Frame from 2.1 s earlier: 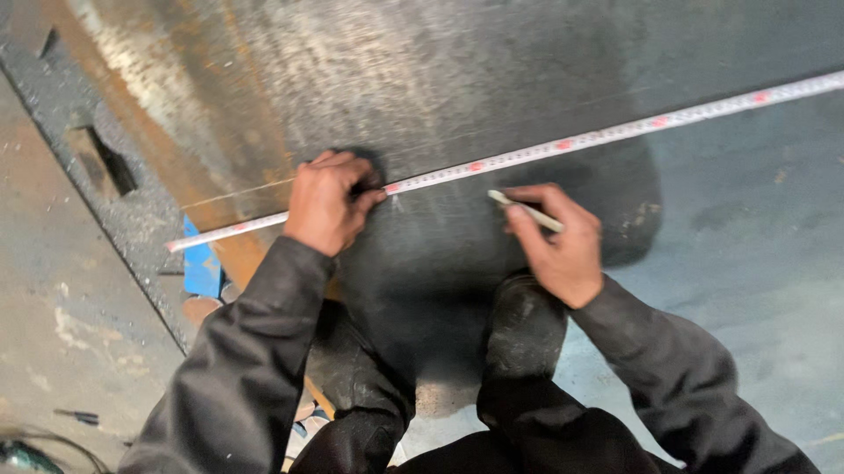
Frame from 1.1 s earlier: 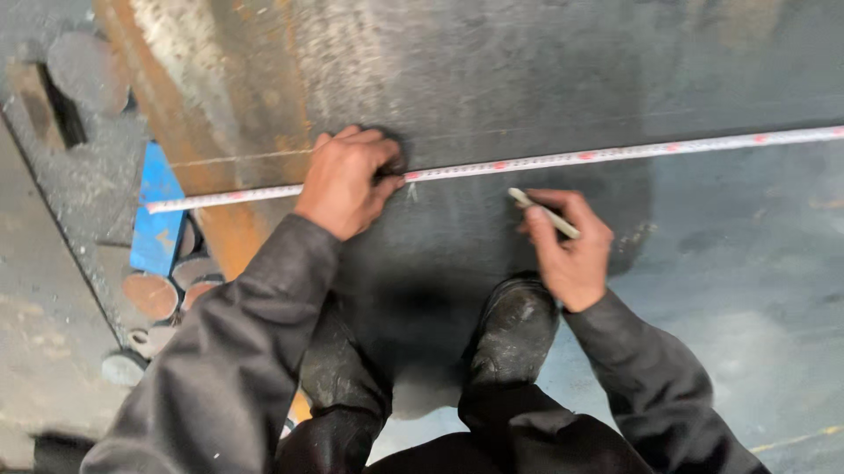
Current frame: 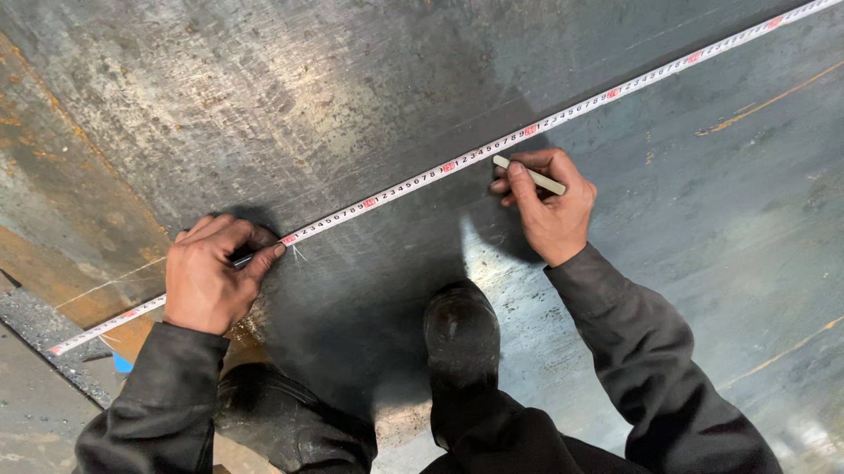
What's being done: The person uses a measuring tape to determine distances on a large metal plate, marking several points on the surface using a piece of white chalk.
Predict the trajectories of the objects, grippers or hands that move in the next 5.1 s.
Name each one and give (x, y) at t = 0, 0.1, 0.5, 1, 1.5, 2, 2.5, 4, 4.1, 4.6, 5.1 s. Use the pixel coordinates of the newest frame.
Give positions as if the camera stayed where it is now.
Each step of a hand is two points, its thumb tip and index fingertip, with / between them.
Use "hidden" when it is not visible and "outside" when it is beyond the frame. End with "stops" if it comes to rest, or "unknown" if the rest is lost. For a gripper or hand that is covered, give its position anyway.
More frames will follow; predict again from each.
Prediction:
white measuring tape strip: (491, 149) (490, 149) (489, 149) (490, 150) (490, 150) (488, 149) (482, 150) (455, 169) (452, 167) (454, 168) (460, 166)
white chalk stick: (529, 175) (529, 172) (526, 171) (521, 173) (531, 167) (526, 166) (595, 228) outside outside (838, 145) outside
left hand: (280, 253)/(264, 244) (280, 252)/(266, 244) (281, 253)/(265, 245) (279, 252)/(266, 246) (281, 252)/(268, 245) (280, 253)/(266, 245) (294, 250)/(276, 233) (469, 166)/(461, 153) (467, 164)/(460, 152) (468, 166)/(460, 157) (475, 168)/(466, 160)
right hand: (516, 164)/(516, 167) (513, 163)/(514, 166) (512, 161)/(512, 164) (511, 162)/(511, 172) (518, 157)/(518, 164) (511, 155)/(513, 163) (576, 219)/(575, 227) outside outside (825, 138)/(820, 143) outside/(843, 97)

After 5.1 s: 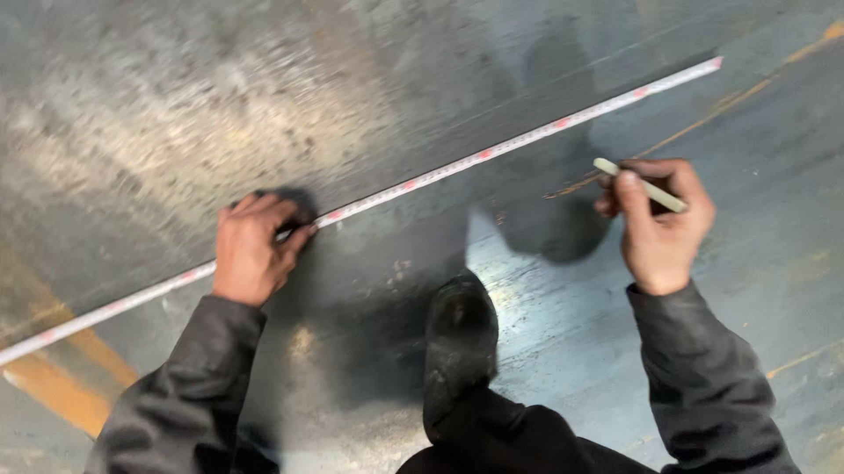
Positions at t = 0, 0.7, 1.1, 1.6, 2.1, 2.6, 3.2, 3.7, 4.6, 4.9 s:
white measuring tape strip: (298, 232) (315, 219) (316, 218) (303, 228) stops
white chalk stick: (640, 186) (622, 124) (618, 103) (598, 144) (609, 135) (621, 156) (583, 165) (608, 157) (567, 163) (553, 163)
right hand: (626, 174)/(629, 176) (595, 124)/(595, 109) (593, 105)/(598, 86) (577, 134)/(574, 135) (589, 123)/(588, 118) (609, 160)/(604, 154) (566, 153)/(574, 157) (598, 166)/(591, 162) (555, 153)/(562, 156) (539, 154)/(542, 153)

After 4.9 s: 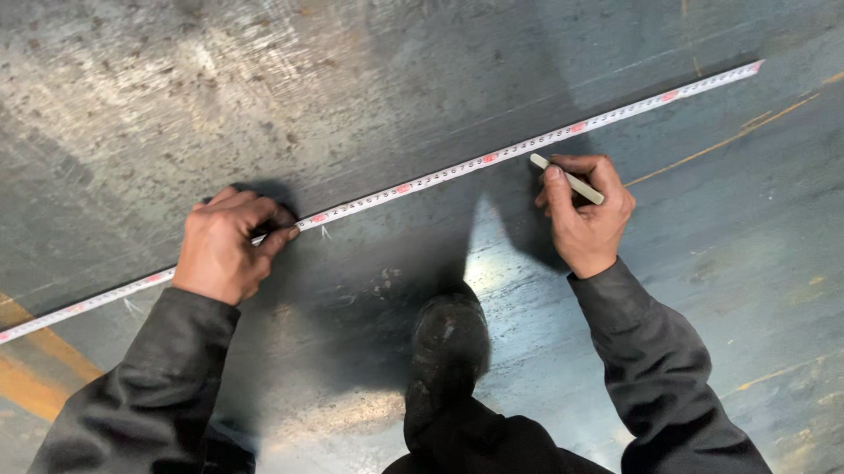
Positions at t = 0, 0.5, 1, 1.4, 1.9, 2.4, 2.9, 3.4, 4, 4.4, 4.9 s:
white measuring tape strip: (281, 233) (280, 232) (281, 232) (280, 234) (281, 233) (282, 237) (309, 219) (327, 229) (331, 215) (327, 234) (341, 230)
white chalk stick: (567, 179) (569, 172) (568, 167) (575, 178) (568, 167) (593, 251) (595, 271) outside outside outside outside
left hand: (292, 235)/(286, 224) (293, 234)/(285, 224) (292, 234)/(286, 225) (292, 235)/(285, 226) (293, 235)/(285, 225) (293, 236)/(285, 226) (322, 219)/(307, 201) (491, 178)/(490, 136) (522, 150)/(527, 125) (509, 137)/(509, 110) (499, 158)/(505, 140)
right hand: (553, 167)/(555, 165) (557, 158)/(556, 163) (556, 154)/(555, 161) (558, 168)/(557, 180) (555, 152)/(557, 163) (578, 240)/(586, 245) (567, 273)/(580, 277) outside outside outside outside

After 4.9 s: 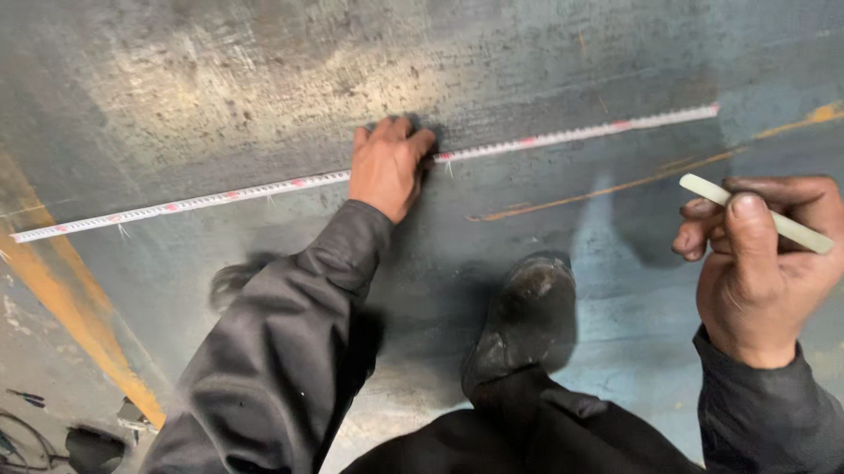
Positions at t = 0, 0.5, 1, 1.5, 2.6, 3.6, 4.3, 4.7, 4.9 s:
white measuring tape strip: (264, 190) (261, 184) (263, 177) (266, 174) (343, 140) (378, 116) stops
white chalk stick: (756, 213) (749, 212) (754, 207) (785, 198) (757, 144) (708, 123) (725, 113) (709, 120) (710, 114)
right hand: (741, 195)/(737, 203) (738, 203)/(737, 210) (742, 196)/(741, 202) (777, 201)/(764, 200) (743, 130)/(743, 131) (694, 110)/(693, 117) (708, 105)/(706, 114) (696, 107)/(693, 113) (699, 101)/(699, 108)

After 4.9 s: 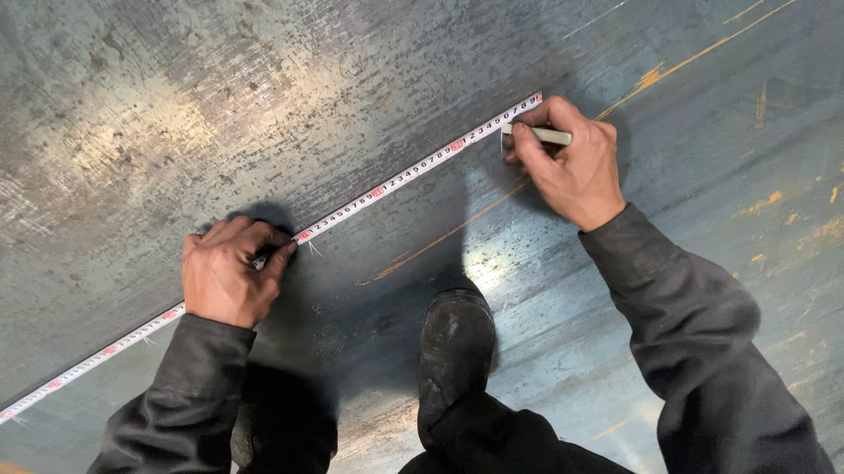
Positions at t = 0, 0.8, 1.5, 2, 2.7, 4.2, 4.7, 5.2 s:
white measuring tape strip: (140, 333) (461, 319) outside outside outside outside outside outside
white chalk stick: (537, 133) (559, 271) outside outside outside outside outside outside
left hand: (293, 250)/(279, 246) (477, 327)/(469, 275) (429, 192)/(424, 186) (418, 120)/(405, 108) (467, 232)/(443, 216) (482, 136)/(472, 116) (482, 131)/(475, 119) (486, 128)/(476, 120)
right hand: (521, 124)/(525, 128) (552, 284)/(544, 271) outside outside outside (834, 171)/(815, 170) (841, 168)/(821, 171) outside

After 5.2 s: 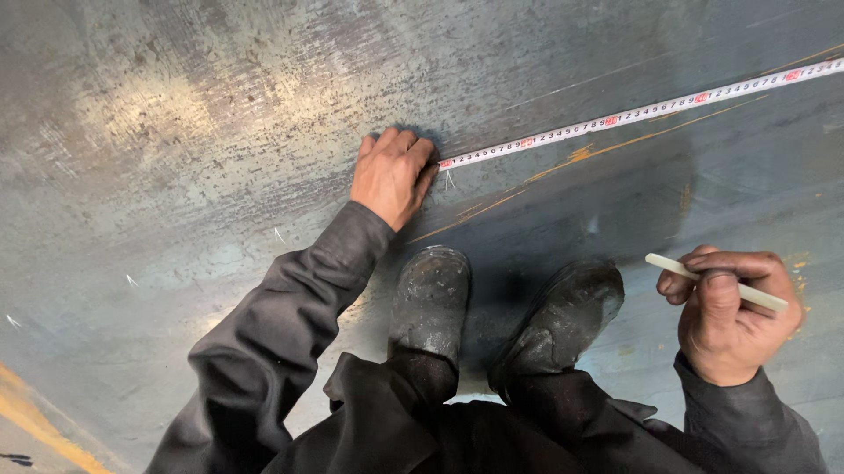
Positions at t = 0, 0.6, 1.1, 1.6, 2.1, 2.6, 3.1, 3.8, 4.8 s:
white measuring tape strip: (831, 67) outside outside outside outside outside outside outside outside
white chalk stick: (716, 283) (723, 268) (701, 274) (747, 318) (757, 319) (725, 261) (744, 240) (724, 162) (697, 121)
right hand: (715, 280)/(702, 274) (734, 259)/(715, 261) (705, 269)/(689, 259) (744, 312)/(723, 298) (742, 307)/(736, 295) (734, 253)/(711, 255) (753, 235)/(724, 237) (708, 151)/(717, 148) (684, 110)/(685, 111)

